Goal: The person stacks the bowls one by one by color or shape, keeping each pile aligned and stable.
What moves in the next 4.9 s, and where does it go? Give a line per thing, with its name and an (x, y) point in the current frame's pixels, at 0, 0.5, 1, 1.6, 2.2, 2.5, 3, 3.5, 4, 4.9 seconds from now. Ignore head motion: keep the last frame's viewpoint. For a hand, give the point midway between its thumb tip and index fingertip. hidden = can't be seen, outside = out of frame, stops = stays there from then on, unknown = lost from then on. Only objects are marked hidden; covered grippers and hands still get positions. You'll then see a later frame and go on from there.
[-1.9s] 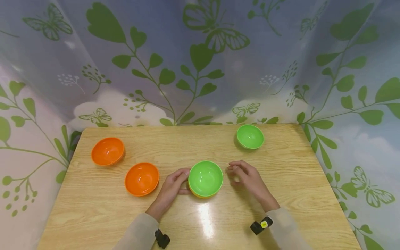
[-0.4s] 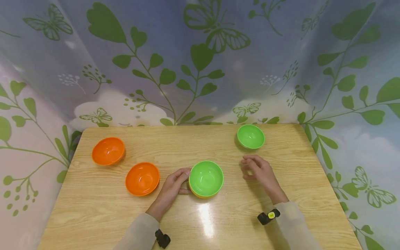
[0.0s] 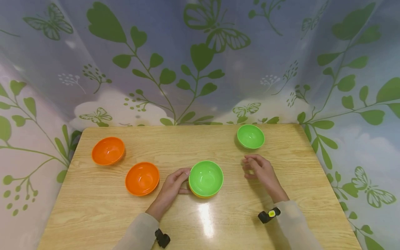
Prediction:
right hand: (245, 155) (247, 154) (250, 153) (254, 150) (260, 145) (260, 143) (261, 140) (259, 137) (258, 138) (253, 140)

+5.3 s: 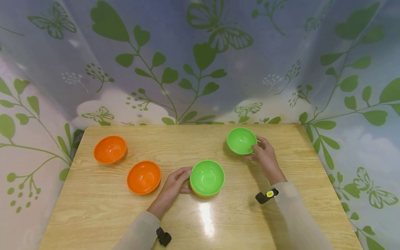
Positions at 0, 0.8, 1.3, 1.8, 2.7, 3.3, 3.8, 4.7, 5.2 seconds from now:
green plastic bowl: (242, 141) (233, 143) (228, 145) (224, 147) (215, 157) (214, 163) (213, 167) (209, 175) (208, 176)
right hand: (251, 140) (242, 140) (238, 140) (234, 141) (226, 148) (223, 151) (221, 155) (218, 161) (217, 162)

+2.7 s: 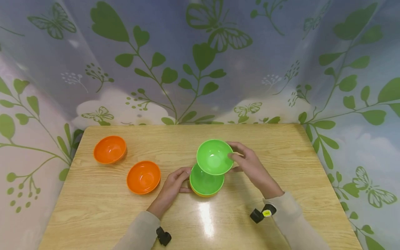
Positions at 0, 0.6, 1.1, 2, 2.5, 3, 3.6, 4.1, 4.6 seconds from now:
green plastic bowl: (215, 157) (214, 162) (212, 167) (209, 175) stops
right hand: (225, 148) (223, 151) (221, 155) (218, 161) stops

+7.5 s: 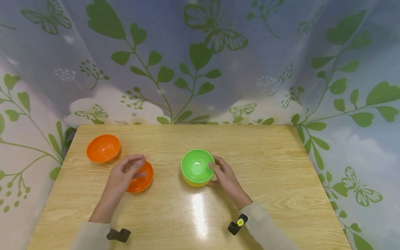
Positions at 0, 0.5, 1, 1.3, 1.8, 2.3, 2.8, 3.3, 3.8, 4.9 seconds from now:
orange plastic bowl: (138, 176) (138, 176) (138, 176) (138, 176) (136, 176) (138, 176) (141, 175) (145, 171) (148, 168) (159, 163)
left hand: (147, 157) (132, 157) (128, 162) (128, 164) (129, 165) (130, 165) (134, 164) (137, 161) (140, 157) (150, 152)

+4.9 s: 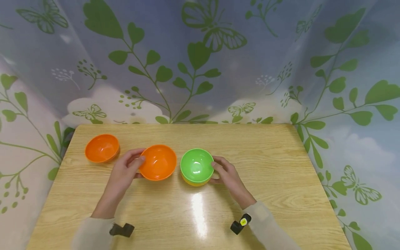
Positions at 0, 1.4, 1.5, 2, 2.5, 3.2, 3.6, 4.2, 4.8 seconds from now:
orange plastic bowl: (157, 162) (171, 162) (172, 162) (181, 164) (188, 163) (193, 164) (195, 163) stops
left hand: (149, 152) (162, 151) (163, 151) (172, 152) (178, 152) (183, 153) (185, 154) stops

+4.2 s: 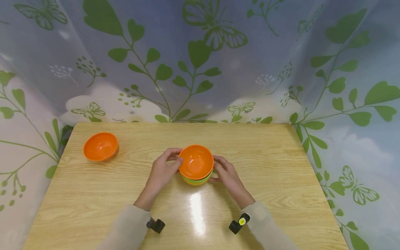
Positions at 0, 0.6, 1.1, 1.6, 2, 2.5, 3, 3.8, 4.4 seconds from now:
left hand: (185, 154) (186, 154) (186, 154) (186, 154) (186, 154) (186, 154) (184, 155) (167, 160) (147, 161)

